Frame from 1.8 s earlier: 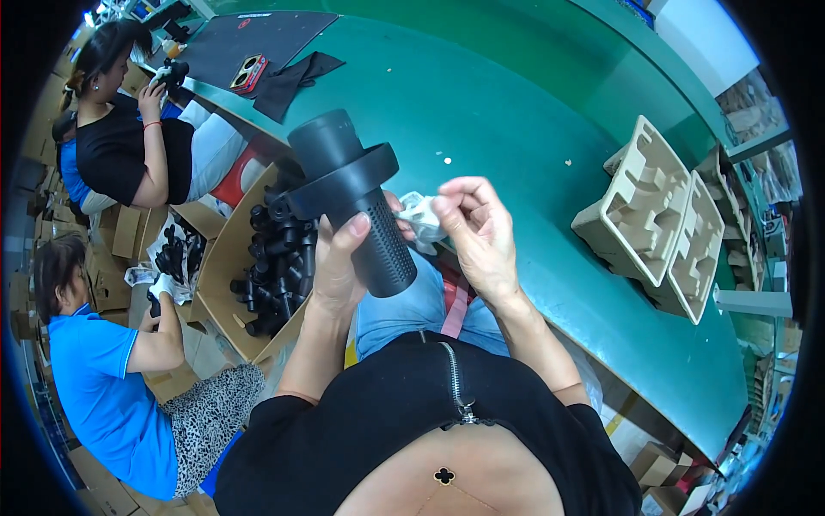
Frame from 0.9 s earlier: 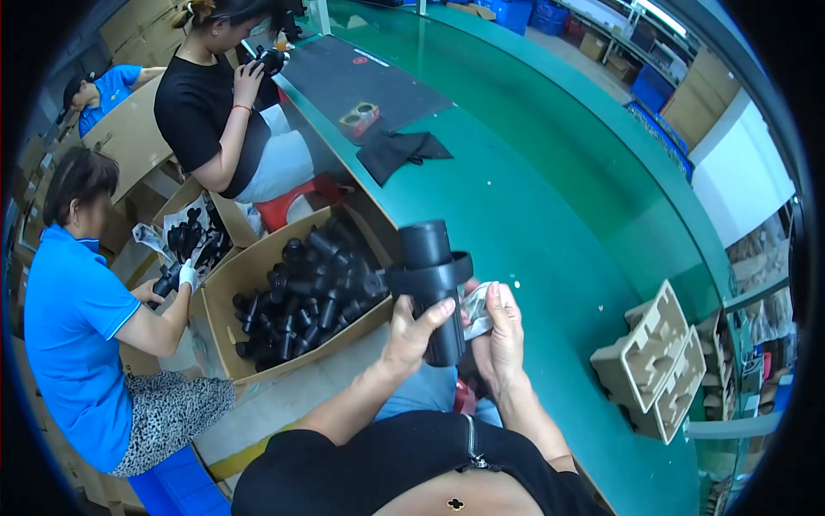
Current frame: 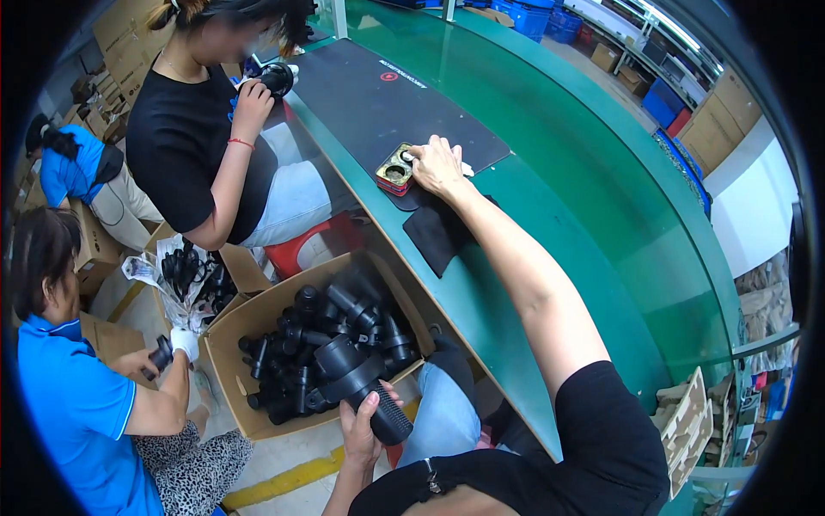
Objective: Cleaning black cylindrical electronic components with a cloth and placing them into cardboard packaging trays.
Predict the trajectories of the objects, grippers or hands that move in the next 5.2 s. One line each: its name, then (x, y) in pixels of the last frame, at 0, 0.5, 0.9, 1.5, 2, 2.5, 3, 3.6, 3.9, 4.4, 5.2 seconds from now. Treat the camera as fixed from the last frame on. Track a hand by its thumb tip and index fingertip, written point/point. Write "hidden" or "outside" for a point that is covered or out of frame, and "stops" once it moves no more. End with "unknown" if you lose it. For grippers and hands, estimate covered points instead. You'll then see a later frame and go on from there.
black cylindrical component with ring: (361, 387) (369, 385) (488, 413) (549, 482) (538, 473) (542, 475) (541, 473) (540, 472) (539, 472) stops
white wiping cloth: (415, 156) (462, 198) (581, 393) (615, 460) (590, 474) (592, 464) (582, 468) (590, 456) (583, 464) (589, 446) (575, 463)
left hand: (374, 393)/(377, 379) (383, 400)/(387, 378) (488, 442)/(510, 403) (548, 507)/(558, 471) (529, 496)/(542, 470) (535, 502)/(547, 473) (536, 493)/(543, 474) (533, 497)/(541, 477) (533, 494)/(541, 474) (535, 492)/(544, 471) (527, 489)/(536, 474)
right hand: (416, 160)/(408, 152) (469, 166)/(457, 167) (604, 359)/(597, 359) (602, 460)/(612, 456) (584, 473)/(592, 474) (578, 472)/(590, 470) (576, 471)/(586, 467) (583, 466)/(590, 462) (580, 471)/(583, 467) (588, 456)/(594, 447) (575, 465)/(577, 462)

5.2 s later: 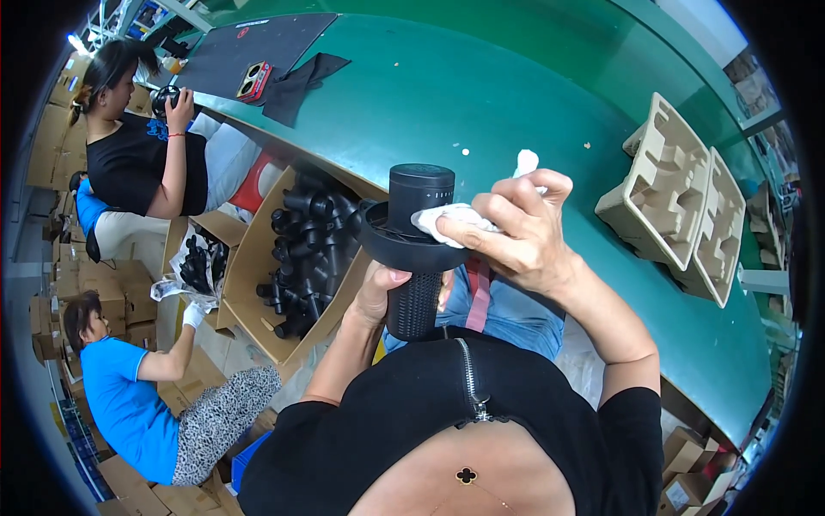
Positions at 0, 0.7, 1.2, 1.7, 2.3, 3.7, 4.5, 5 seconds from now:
black cylindrical component with ring: (416, 249) (420, 247) (415, 246) (416, 243) (415, 241) (402, 239) (375, 220) (396, 226)
white wiping cloth: (454, 221) (458, 214) (455, 197) (454, 206) (458, 216) (429, 206) (500, 205) (412, 164)
left hand: (400, 270)/(447, 262) (405, 271)/(451, 260) (400, 270)/(448, 263) (403, 265)/(446, 259) (404, 261)/(446, 255) (389, 264)/(435, 245) (354, 244)/(415, 218) (380, 244)/(431, 225)
right hand: (469, 229)/(443, 214) (471, 228)/(449, 214) (473, 219)/(445, 201) (472, 216)/(440, 200) (471, 227)/(442, 211) (453, 206)/(421, 196) (501, 215)/(487, 201) (442, 172)/(402, 169)

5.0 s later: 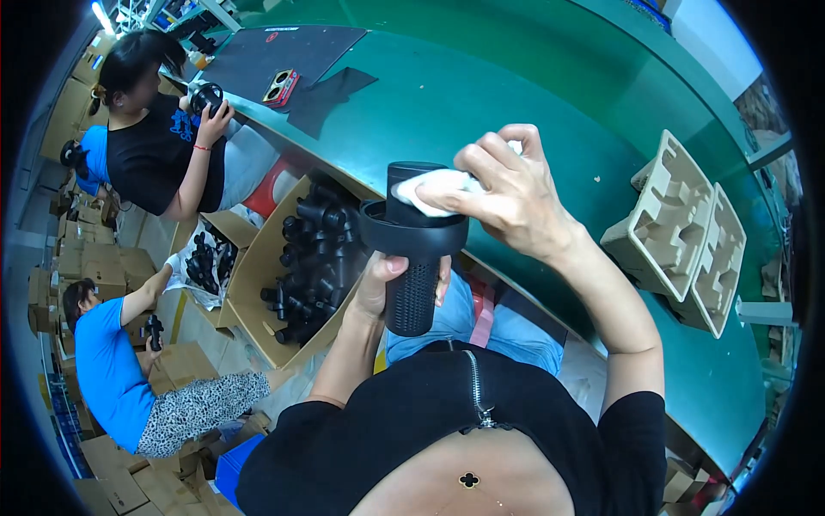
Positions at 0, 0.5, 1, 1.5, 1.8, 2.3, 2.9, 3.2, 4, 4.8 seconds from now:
black cylindrical component with ring: (414, 245) (402, 221) (451, 216) (454, 245) (458, 249) (445, 245) (456, 217) (459, 194) (467, 235) (447, 249)
white wiping cloth: (436, 188) (489, 260) (537, 257) (549, 300) (537, 263) (559, 300) (571, 249) (576, 145) (598, 252) (530, 327)
left hand: (399, 261)/(446, 248) (395, 250)/(439, 205) (392, 233)/(396, 197) (370, 254)/(366, 176) (381, 289)/(359, 176) (349, 225)/(360, 155) (363, 189)/(398, 159) (393, 209)/(435, 209) (385, 247)/(411, 192) (377, 221)/(408, 166)
right hand: (462, 198)/(426, 193) (481, 260)/(474, 248) (475, 291)/(520, 233) (470, 300)/(531, 273) (500, 318)/(554, 241) (465, 318)/(550, 259) (460, 286)/(576, 188) (508, 170)/(576, 114) (518, 311)/(607, 187) (482, 335)/(524, 297)

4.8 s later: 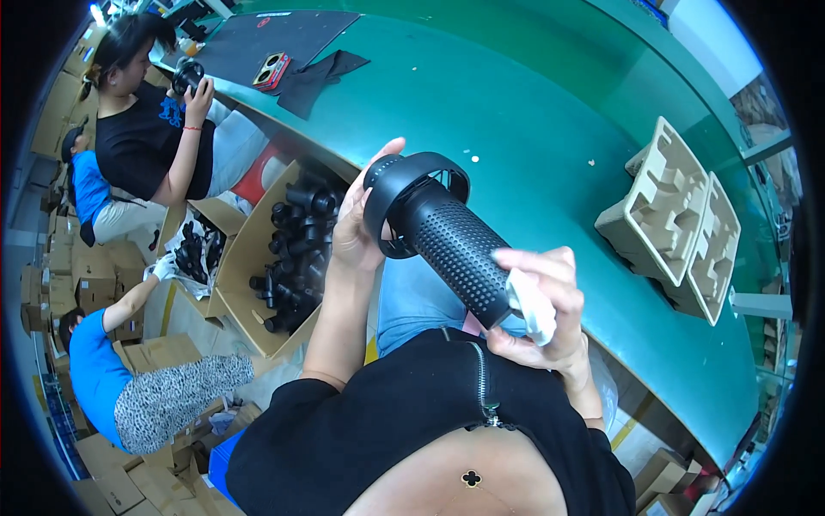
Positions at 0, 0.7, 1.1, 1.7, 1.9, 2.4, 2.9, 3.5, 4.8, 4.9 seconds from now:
black cylindrical component with ring: (438, 232) (653, 149) (617, 130) (561, 138) (561, 80) (679, 134) (719, 163) (719, 163) hidden hidden
white wiping cloth: (530, 306) (688, 213) (662, 199) (656, 205) (732, 293) (702, 300) (685, 259) (688, 264) (682, 273) (689, 277)
molded cardboard tray: (657, 200) (657, 200) (667, 198) (639, 166) (641, 107) (704, 145) (746, 204) stops
molded cardboard tray: (710, 249) (710, 249) (710, 249) (710, 249) (706, 247) (681, 237) (634, 201) (645, 205) (695, 123) (709, 131)
black cylindrical component with ring: hidden hidden hidden hidden hidden hidden (383, 62) (634, 75) (696, 110) hidden
left hand: (368, 199)/(399, 146) (639, 139)/(620, 132) (625, 164)/(614, 154) (596, 156)/(592, 148) (601, 91)/(593, 89) (701, 153)/(704, 174) (617, 117)/(610, 96) (621, 96)/(640, 65) (703, 118)/(697, 109) (726, 143)/(716, 127)
right hand: (479, 317)/(524, 274) (667, 200)/(705, 212) (647, 197)/(681, 193) (648, 212)/(665, 195) (727, 278)/(738, 281) (701, 286)/(698, 280) (677, 252)/(672, 243) (686, 253)/(682, 240) (688, 260)/(681, 254) (699, 263)/(692, 262)

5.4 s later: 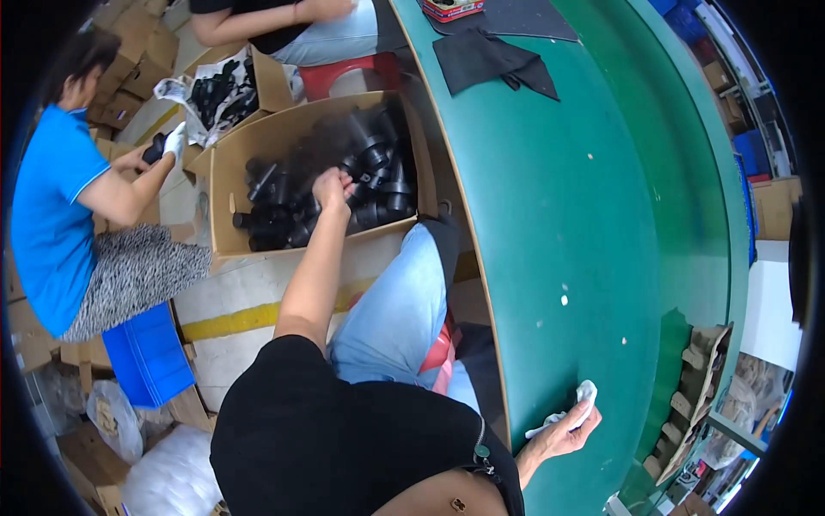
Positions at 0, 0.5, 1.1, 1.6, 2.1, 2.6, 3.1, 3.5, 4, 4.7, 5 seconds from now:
white wiping cloth: (576, 402) (583, 396) (593, 378) (581, 470) (529, 433) (486, 398) (535, 351) (548, 334) (516, 328) (528, 328) (583, 274)
black cylindrical component with ring: hidden (374, 166) (478, 280) (526, 410) (505, 340) (517, 302) (495, 257) (501, 269) (512, 278) (520, 287) (475, 224)
left hand: (340, 167)/(342, 169) (386, 159)/(381, 168) (397, 359)/(420, 271) (420, 410)/(493, 360) (442, 362)/(480, 213) (433, 293)/(466, 239) (503, 321)/(517, 268) (511, 313)/(517, 282) (513, 315)/(523, 275) (520, 328)/(534, 273) (481, 266)/(501, 245)
right hand: (588, 402)/(585, 400) (589, 392)/(592, 395) (626, 373)/(643, 341) (615, 488)/(622, 387) (497, 417)/(554, 354) (497, 393)/(538, 332) (531, 350)/(552, 333) (559, 328)/(557, 326) (513, 331)/(509, 330) (577, 318)/(570, 298) (599, 262)/(587, 251)

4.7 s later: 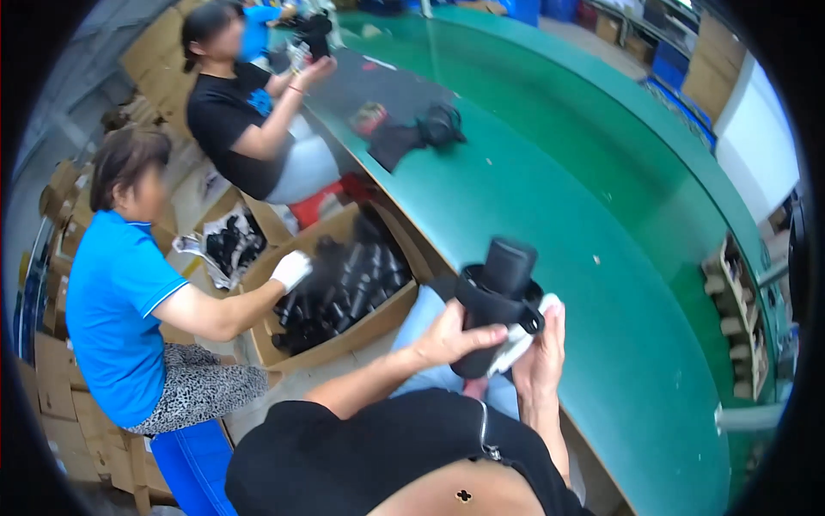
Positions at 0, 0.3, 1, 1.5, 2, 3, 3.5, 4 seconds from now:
white wiping cloth: (525, 338) (537, 271) (428, 236) (416, 245) (447, 254) (387, 109) (383, 110) (411, 160)
black cylindrical component with ring: (495, 306) (441, 274) (379, 237) (360, 229) (402, 255) (334, 274) (337, 277) (342, 244)
left hand: (505, 335)/(505, 292) (450, 299)/(470, 284) (385, 244)/(405, 234) (371, 233)/(382, 227) (413, 257)/(424, 255) (341, 271)/(349, 272) (344, 273)/(355, 277) (352, 252)/(360, 244)
right hand: (560, 310)/(550, 298) (544, 255)/(533, 253) (448, 222)/(440, 219) (418, 249)/(428, 249) (454, 216)/(450, 220) (392, 111)/(386, 109) (388, 111)/(386, 111) (413, 122)/(408, 127)

